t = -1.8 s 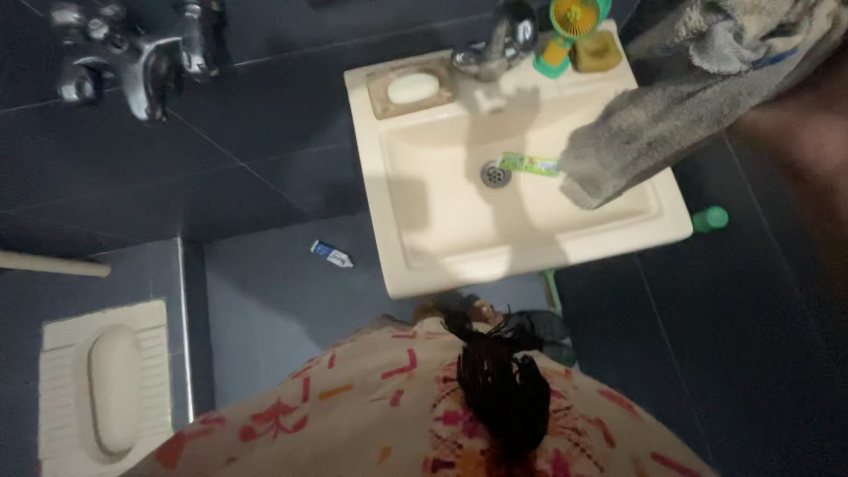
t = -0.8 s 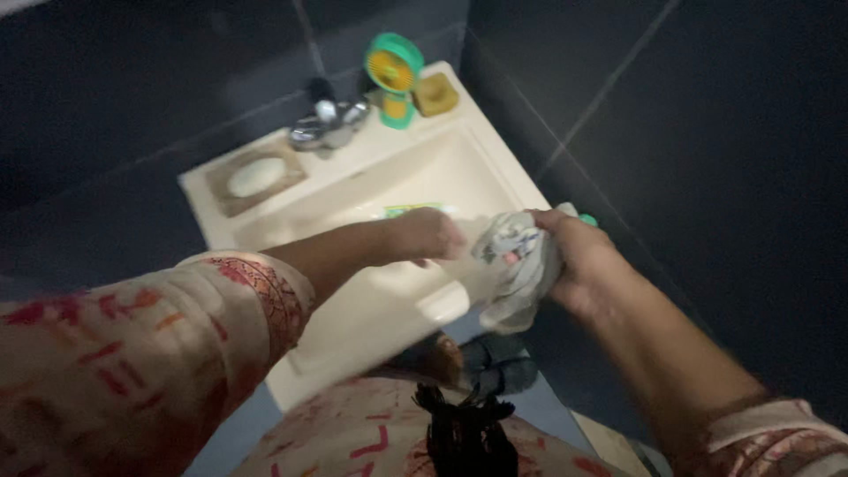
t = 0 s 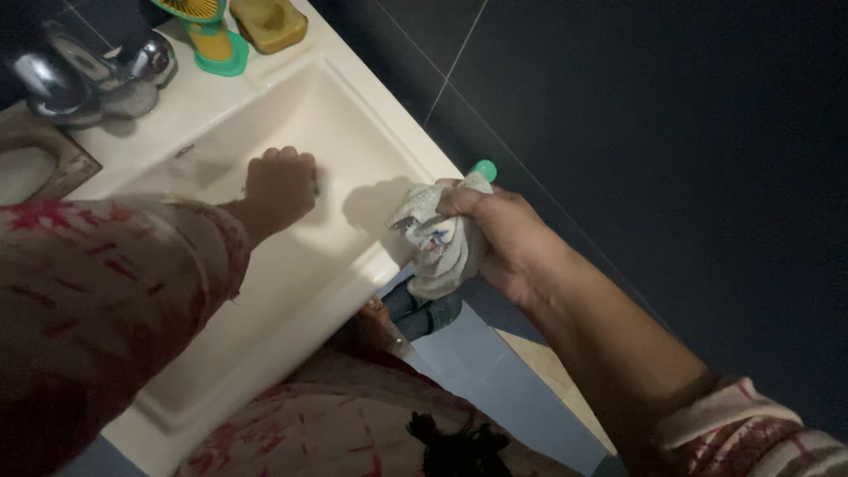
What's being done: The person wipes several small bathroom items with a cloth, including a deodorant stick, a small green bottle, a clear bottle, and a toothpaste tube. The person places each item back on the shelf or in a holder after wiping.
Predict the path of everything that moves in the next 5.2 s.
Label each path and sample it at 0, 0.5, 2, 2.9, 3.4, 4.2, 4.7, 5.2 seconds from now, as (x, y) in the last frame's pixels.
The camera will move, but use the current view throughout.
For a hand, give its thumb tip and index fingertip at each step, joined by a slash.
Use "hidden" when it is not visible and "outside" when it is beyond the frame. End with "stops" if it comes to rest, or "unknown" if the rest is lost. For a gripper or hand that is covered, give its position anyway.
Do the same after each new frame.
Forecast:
grey-white cloth: (440, 241) (418, 237) (302, 241) (271, 346) (260, 364) (268, 369) (231, 365) (255, 378)
green toothpaste tube with white cap: (317, 186) (303, 206) (235, 225) (117, 262) (98, 254) (20, 252) outside outside
left hand: (309, 186)/(304, 180) (310, 184)/(304, 166) (235, 185)/(263, 173) (102, 218)/(142, 193) (52, 193)/(101, 180) (76, 206)/(121, 178) (37, 286)/(135, 253) (33, 316)/(94, 292)
right hand: (445, 202)/(438, 192) (420, 185)/(412, 191) (284, 152)/(283, 162) (158, 321)/(208, 272) (169, 338)/(217, 315) (164, 275)/(225, 272) (61, 270)/(81, 196) (36, 274)/(138, 232)

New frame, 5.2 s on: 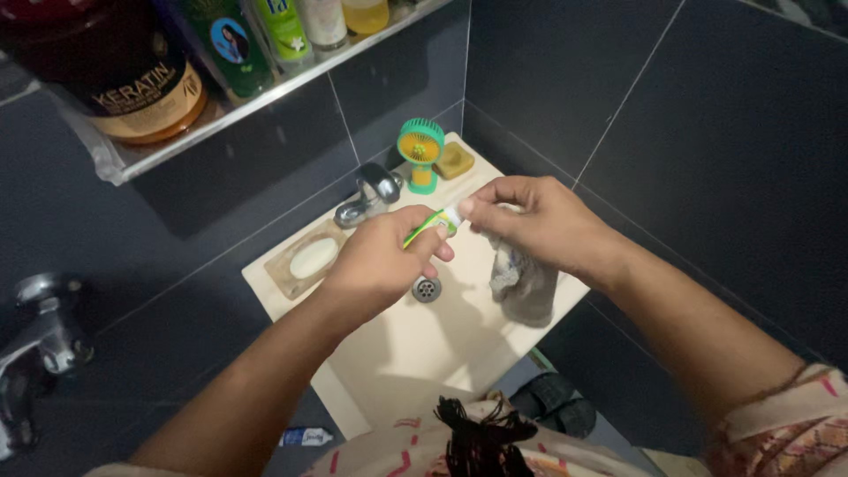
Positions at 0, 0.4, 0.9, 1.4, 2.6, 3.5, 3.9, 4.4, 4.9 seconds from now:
grey-white cloth: (525, 278) (463, 260) (514, 328) (471, 295) (471, 290) (502, 266) (457, 268) (466, 306) (492, 276)
green toothpaste tube with white cap: (429, 229) (424, 227) (462, 273) (423, 265) (437, 254) (422, 274) (445, 274) (441, 269) (427, 237)
left hand: (445, 232)/(446, 240) (443, 233)/(451, 239) (459, 281)/(459, 277) (445, 274)/(448, 279) (435, 262)/(446, 251) (428, 233)/(430, 238) (416, 214)/(432, 230) (412, 208)/(429, 217) (396, 195)/(417, 196)
right hand: (464, 205)/(468, 212) (455, 212)/(448, 197) (464, 236)/(482, 243) (461, 253)/(453, 240) (457, 231)/(462, 240) (511, 219)/(485, 234) (437, 255)/(434, 225) (435, 253)/(427, 224) (495, 198)/(484, 189)

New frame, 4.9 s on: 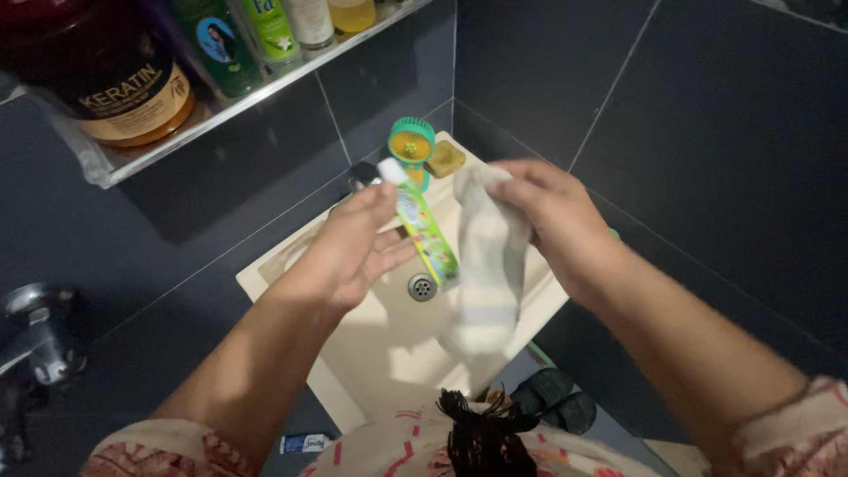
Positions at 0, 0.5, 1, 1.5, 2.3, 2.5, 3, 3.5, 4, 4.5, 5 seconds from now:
grey-white cloth: (488, 265) (503, 282) (496, 271) (513, 251) (641, 134) (666, 104) outside outside outside outside outside
green toothpaste tube with white cap: (423, 228) (457, 183) (439, 172) (439, 149) (549, 61) (576, 21) outside outside outside outside outside
left hand: (391, 186)/(412, 188) (456, 184)/(443, 185) (422, 139)/(423, 145) (427, 128)/(422, 133) (546, 50)/(532, 42) (577, 15)/(560, 8) outside outside outside outside outside
right hand: (488, 187)/(478, 179) (467, 218)/(472, 196) (468, 229)/(473, 209) (509, 182)/(515, 196) (579, 48)/(568, 42) (611, 0)/outside outside outside outside outside outside

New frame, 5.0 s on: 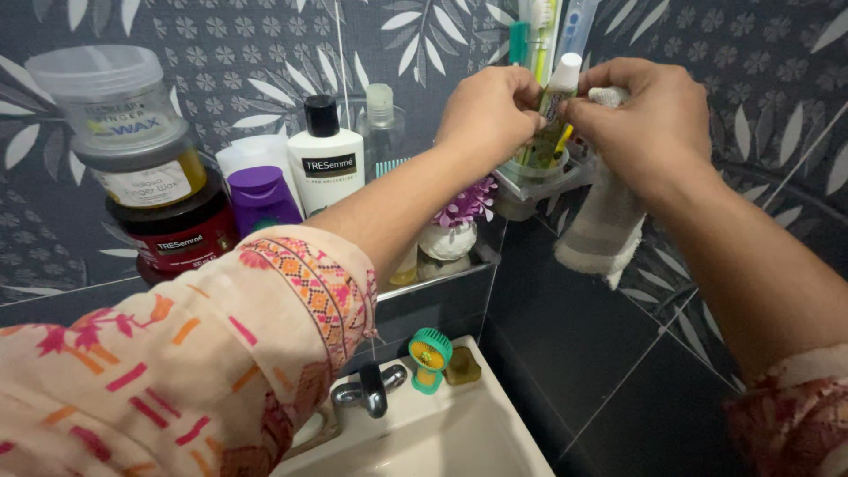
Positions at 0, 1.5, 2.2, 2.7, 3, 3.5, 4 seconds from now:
grey-white cloth: (604, 212) (602, 222) (598, 224) (600, 226) (617, 238) (594, 226) (603, 236)
small yellow toothbrush: (564, 135) (592, 98) (594, 103) (598, 106) (600, 109) (568, 110) (590, 107)
left hand: (542, 121)/(537, 103) (524, 142)/(518, 124) (536, 127)/(529, 123) (527, 137)/(525, 136) (519, 117)/(513, 112) (537, 132)/(537, 126) (540, 139)/(535, 132)
right hand: (571, 106)/(583, 87) (562, 137)/(576, 115) (556, 136)/(579, 124) (557, 144)/(579, 127) (592, 150)/(607, 133) (564, 142)/(579, 114) (574, 151)/(591, 126)

